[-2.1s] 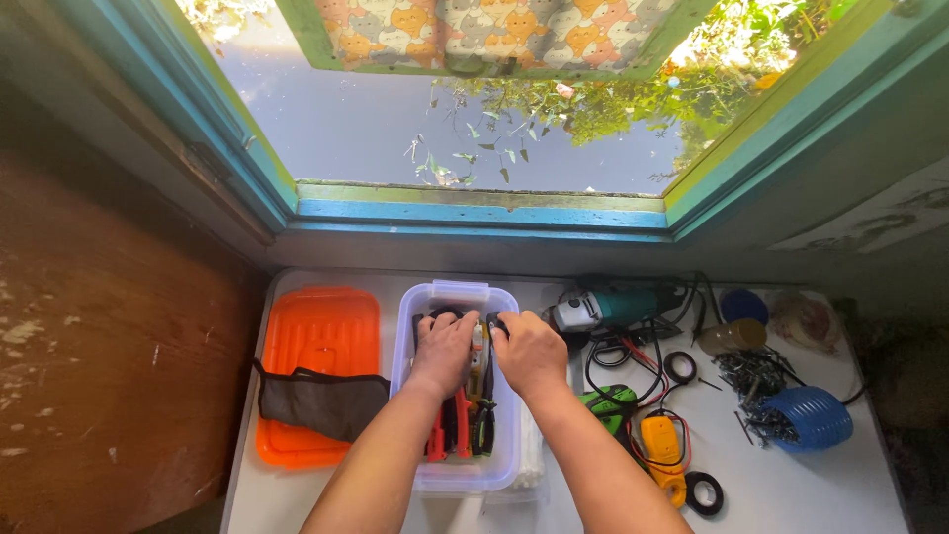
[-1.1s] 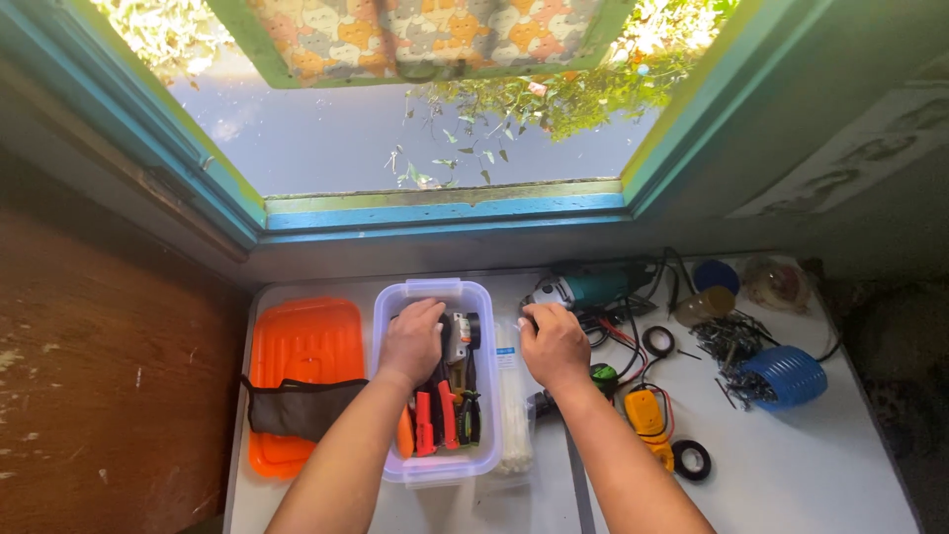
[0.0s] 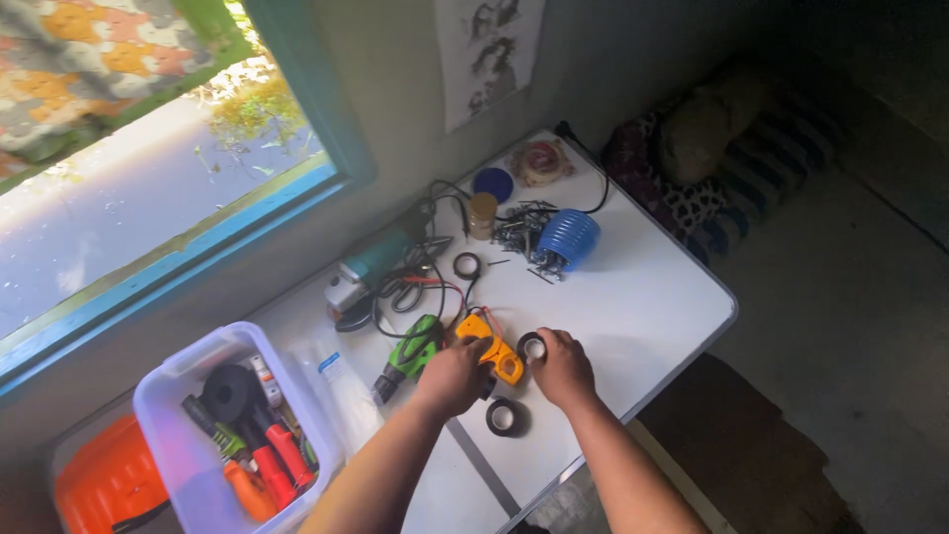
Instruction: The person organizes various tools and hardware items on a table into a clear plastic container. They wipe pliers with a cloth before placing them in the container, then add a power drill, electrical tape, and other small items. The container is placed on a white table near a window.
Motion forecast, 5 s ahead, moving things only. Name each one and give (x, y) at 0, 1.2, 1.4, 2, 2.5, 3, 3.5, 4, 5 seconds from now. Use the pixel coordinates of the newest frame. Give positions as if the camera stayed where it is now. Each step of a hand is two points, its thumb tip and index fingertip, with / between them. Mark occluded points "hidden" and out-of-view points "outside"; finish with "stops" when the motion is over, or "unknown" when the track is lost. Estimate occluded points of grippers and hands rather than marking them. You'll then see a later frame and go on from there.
black electrical tape roll: (532, 349) (509, 325) (497, 325) (403, 359) (221, 437) (112, 521) outside outside outside
left hand: (486, 370)/(491, 343) (504, 340)/(490, 310) (490, 345)/(475, 313) (384, 376)/(375, 344) (210, 463)/(198, 420) outside/(87, 508) outside outside outside
right hand: (537, 360)/(538, 332) (509, 342)/(517, 309) (495, 334)/(504, 310) (403, 343)/(409, 374) (212, 487)/(215, 418) outside/(127, 498) outside outside outside

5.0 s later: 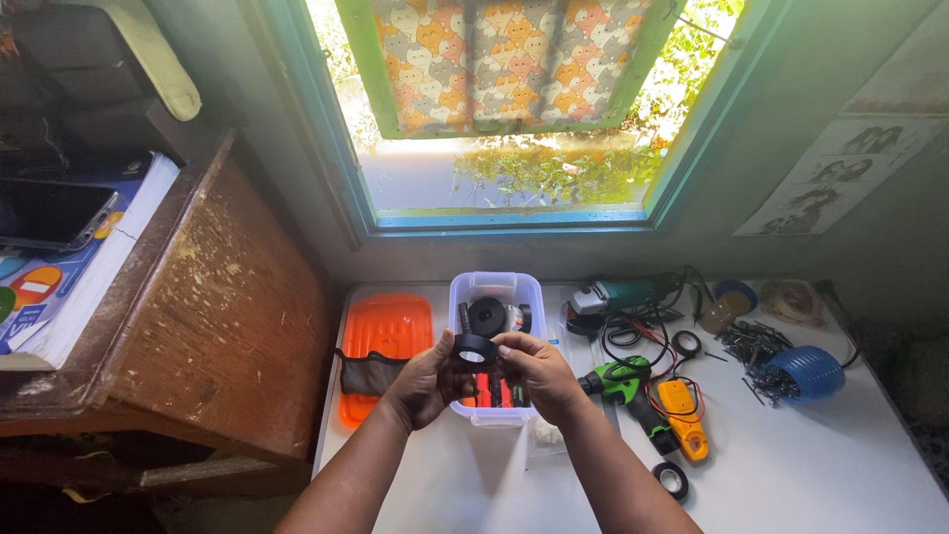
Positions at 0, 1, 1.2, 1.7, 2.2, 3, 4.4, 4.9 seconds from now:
black electrical tape roll: (473, 353) (521, 344) (532, 355) (530, 334) (524, 338) (538, 358) (528, 327) (513, 341)
left hand: (449, 328)/(481, 346) (503, 341)/(513, 331) (513, 348)/(526, 341) (519, 340)/(513, 322) (508, 340)/(507, 328) (523, 350)/(528, 334) (499, 336)/(499, 328) (501, 357)/(504, 354)
right hand: (499, 349)/(492, 340) (545, 341)/(537, 326) (560, 342)/(552, 337) (550, 334)/(550, 326) (561, 328)/(541, 324) (556, 320)/(544, 336) (534, 322)/(535, 311) (523, 336)/(522, 330)

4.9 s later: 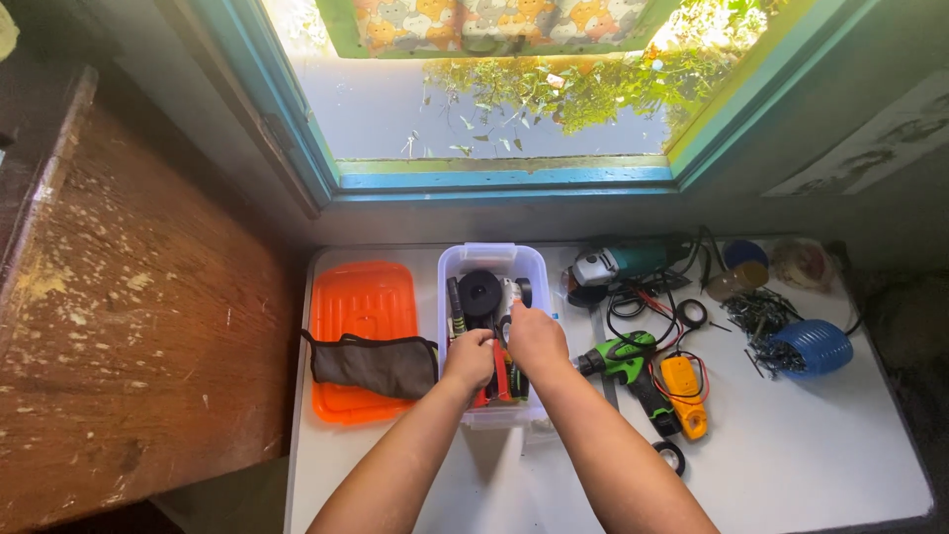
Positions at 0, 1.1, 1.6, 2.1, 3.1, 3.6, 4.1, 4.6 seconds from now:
black electrical tape roll: (669, 458) (669, 458) (669, 458) (669, 458) (688, 437) (697, 367) (629, 351) (550, 350)
left hand: (492, 339)/(494, 333) (500, 333)/(503, 320) (608, 340)/(602, 329) (732, 434)/(733, 380) (678, 452)/(701, 414) (687, 379)/(703, 353) (621, 359)/(619, 344) (540, 364)/(539, 328)
right hand: (520, 325)/(518, 315) (655, 354)/(656, 345) (702, 393)/(706, 377) (742, 427)/(755, 397) (697, 455)/(715, 424) (730, 386)/(711, 372) (665, 368)/(665, 339) (575, 359)/(566, 344)

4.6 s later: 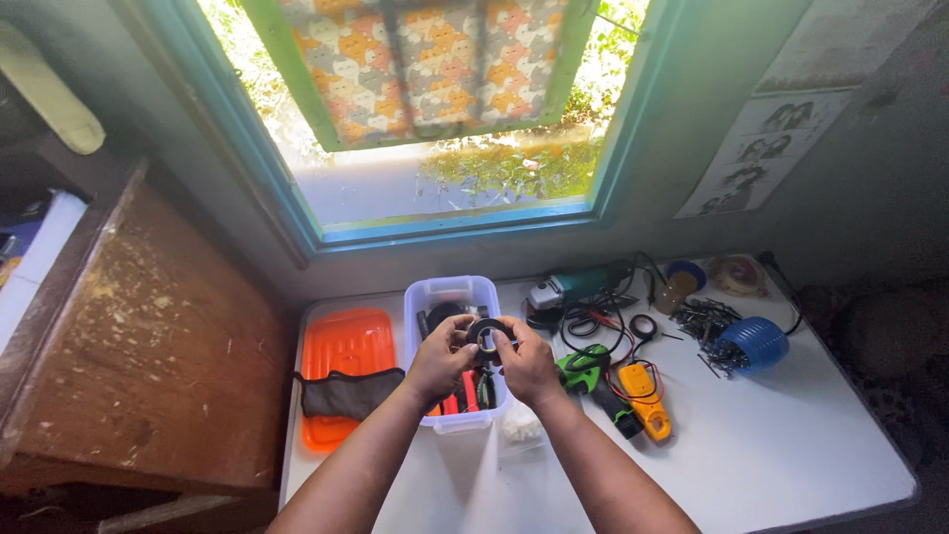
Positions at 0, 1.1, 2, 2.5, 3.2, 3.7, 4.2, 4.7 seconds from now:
black electrical tape roll: (488, 340) (462, 334) (471, 334) (474, 332) (462, 312) (454, 294) (450, 314) (449, 316)
left hand: (476, 347)/(475, 320) (445, 333)/(442, 321) (453, 333)/(451, 331) (437, 328)/(439, 331) (447, 313)/(442, 301) (446, 299)/(445, 283) (452, 317)/(438, 306) (448, 317)/(439, 310)
right hand: (497, 332)/(492, 325) (473, 341)/(474, 328) (486, 339)/(477, 328) (489, 334)/(479, 323) (459, 332)/(470, 290) (450, 311)/(460, 277) (459, 326)/(464, 301) (456, 327)/(459, 308)

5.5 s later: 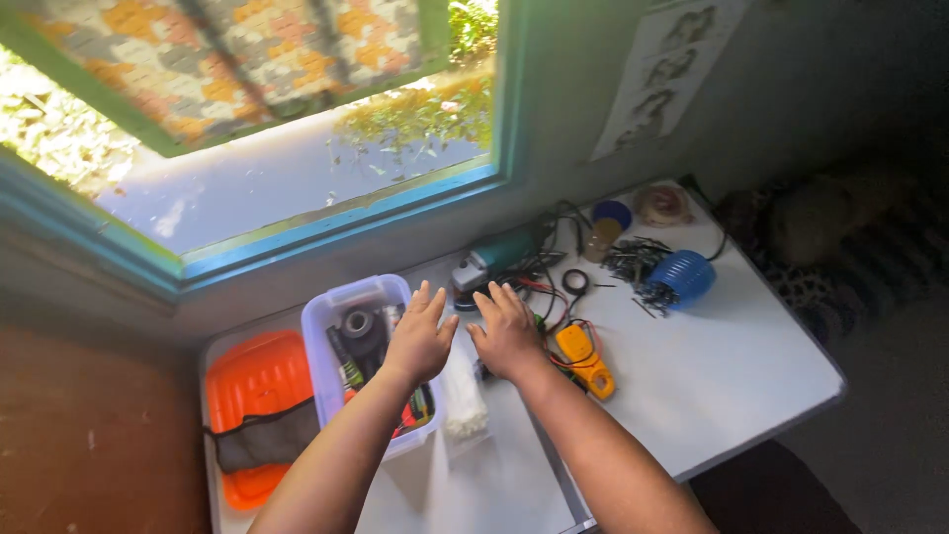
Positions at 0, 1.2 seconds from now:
left hand: (455, 320)/(442, 293) (566, 291)/(575, 279)
right hand: (472, 328)/(477, 295) (591, 294)/(585, 275)

